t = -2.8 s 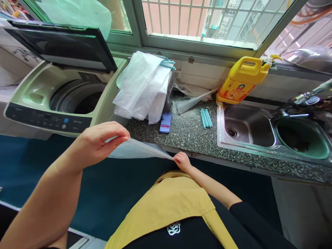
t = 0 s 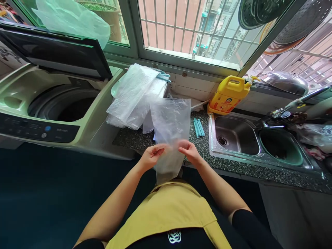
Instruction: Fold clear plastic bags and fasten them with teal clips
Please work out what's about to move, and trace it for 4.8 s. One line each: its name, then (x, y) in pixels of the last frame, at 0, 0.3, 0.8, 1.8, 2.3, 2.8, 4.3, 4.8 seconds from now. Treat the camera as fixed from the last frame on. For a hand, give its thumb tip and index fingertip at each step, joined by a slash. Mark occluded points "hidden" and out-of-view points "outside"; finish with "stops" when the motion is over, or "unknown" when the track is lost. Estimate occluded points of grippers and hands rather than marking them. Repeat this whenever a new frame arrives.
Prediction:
clear plastic bag: (170, 137) (176, 131) (178, 148) (178, 166) (176, 169) (175, 175) (175, 157) (175, 163)
left hand: (165, 152)/(169, 145) (165, 152)/(164, 156) (167, 158)/(170, 148) (159, 155)/(155, 143) (167, 162)/(162, 146) (172, 162)/(169, 147) (177, 140)/(176, 144) (182, 148)/(182, 150)
right hand: (179, 149)/(176, 144) (180, 143)/(180, 142) (187, 148)/(183, 148) (200, 161)/(199, 159) (192, 165)/(192, 167) (185, 168)/(185, 160) (181, 159)/(181, 159) (183, 167)/(182, 155)

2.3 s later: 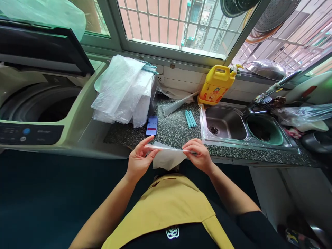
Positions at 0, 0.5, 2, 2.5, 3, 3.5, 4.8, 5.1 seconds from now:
clear plastic bag: (168, 156) (167, 162) (166, 146) (168, 151) (167, 146) (165, 140) (168, 136) (168, 139)
left hand: (159, 150)/(153, 136) (164, 149)/(161, 136) (167, 128)/(166, 132) (173, 136)/(173, 138) (151, 138)/(155, 131) (147, 134)/(148, 124) (153, 135)/(155, 126) (154, 133)/(159, 128)
right hand: (183, 150)/(184, 153) (176, 154)/(176, 147) (173, 148)/(173, 148) (175, 155)/(174, 144) (179, 135)/(177, 140) (175, 144)/(176, 146) (186, 141)/(189, 136) (183, 149)/(181, 147)

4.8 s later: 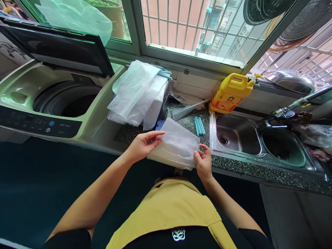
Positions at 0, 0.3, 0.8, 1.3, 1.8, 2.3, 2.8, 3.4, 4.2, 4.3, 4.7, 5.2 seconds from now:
clear plastic bag: (176, 144) (176, 146) (177, 148) (179, 160) (190, 148) (196, 143) (197, 143) (197, 135) (199, 136) (200, 136) (200, 138) (202, 139)
left hand: (162, 141)/(164, 132) (163, 140)/(168, 136) (182, 156)/(190, 153) (162, 138)/(164, 135) (183, 142)/(183, 140) (192, 139)/(192, 138) (162, 132)/(162, 132) (202, 160)/(198, 149) (201, 140)/(202, 139) (201, 138)/(201, 138) (199, 136)/(201, 135) (204, 138)/(204, 136)
right hand: (194, 151)/(198, 145) (190, 159)/(188, 156) (177, 157)/(179, 144) (185, 155)/(183, 152) (197, 145)/(195, 141) (204, 134)/(201, 137) (205, 137)/(204, 140) (205, 125)/(203, 128) (204, 135)/(199, 135) (205, 135)/(201, 130) (204, 136)/(205, 138) (205, 137)/(207, 139)

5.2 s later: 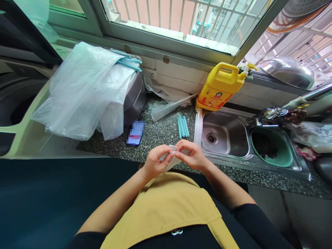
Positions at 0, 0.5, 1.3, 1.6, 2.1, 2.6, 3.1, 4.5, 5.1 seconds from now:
clear plastic bag: (172, 156) (173, 155) (166, 151) (167, 150) (173, 148) (175, 146) (176, 144) (161, 146) (164, 148)
left hand: (174, 155)/(174, 152) (175, 156)/(173, 154) (169, 140)/(168, 138) (166, 138)/(166, 139) (165, 135)/(164, 139) (175, 136)/(172, 140) (174, 126)/(172, 130) (160, 137)/(158, 140) (163, 144)/(171, 142)
right hand: (174, 154)/(178, 155) (177, 144)/(180, 144) (168, 141)/(171, 137) (173, 142)/(176, 146) (176, 142)/(178, 147) (177, 139)/(176, 138) (178, 145)/(175, 137) (169, 146)/(168, 138) (175, 134)/(171, 129)

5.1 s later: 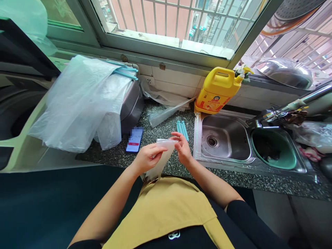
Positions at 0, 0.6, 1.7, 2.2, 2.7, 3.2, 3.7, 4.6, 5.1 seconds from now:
clear plastic bag: (162, 156) (162, 166) (162, 152) (159, 150) (159, 150) (155, 158) (158, 161) (158, 161) (156, 157)
teal sealing clip: (178, 128) (178, 128) (178, 128) (178, 128) (179, 131) (165, 155) (161, 157) (154, 163) (170, 151)
left hand: (161, 152)/(169, 151) (166, 160)/(176, 159) (161, 159)/(167, 159) (160, 157)/(163, 156) (160, 156)/(163, 155) (160, 148)/(158, 156) (157, 145)/(156, 157) (155, 146)/(154, 157) (157, 151)/(154, 162)
right hand: (172, 143)/(169, 136) (166, 145)/(169, 150) (181, 136)/(182, 136) (181, 137)/(182, 135) (178, 140)/(178, 139) (178, 158)/(177, 157) (180, 159)/(175, 156) (182, 159)/(178, 158) (182, 153)/(183, 154)

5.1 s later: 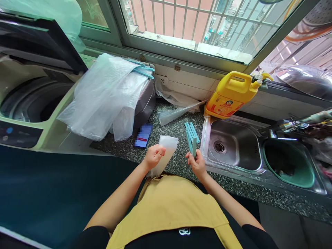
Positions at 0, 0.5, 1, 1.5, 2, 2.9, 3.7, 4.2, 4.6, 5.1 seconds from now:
clear plastic bag: (164, 154) (176, 156) (173, 156) (174, 156) (175, 156) (175, 156) (175, 154) (169, 151) (175, 156) (176, 156)
teal sealing clip: (192, 144) (188, 140) (183, 142) (185, 141) (189, 136) (183, 147) (189, 140) (188, 142) (184, 149) (181, 151)
left hand: (166, 148)/(162, 158) (175, 162)/(178, 159) (164, 142)/(163, 143) (170, 146)/(173, 149) (174, 154)/(176, 143) (168, 156)/(174, 161) (168, 153)/(172, 143) (164, 153)/(171, 152) (167, 157)/(177, 159) (168, 157)/(176, 160)
right hand: (189, 153)/(190, 155) (186, 149)/(187, 151) (184, 153)/(184, 154) (186, 151)/(186, 152) (186, 145)/(187, 148) (188, 157)/(185, 155) (185, 149)/(189, 150) (191, 152)/(191, 152) (189, 158)/(188, 157) (188, 155)/(191, 150)

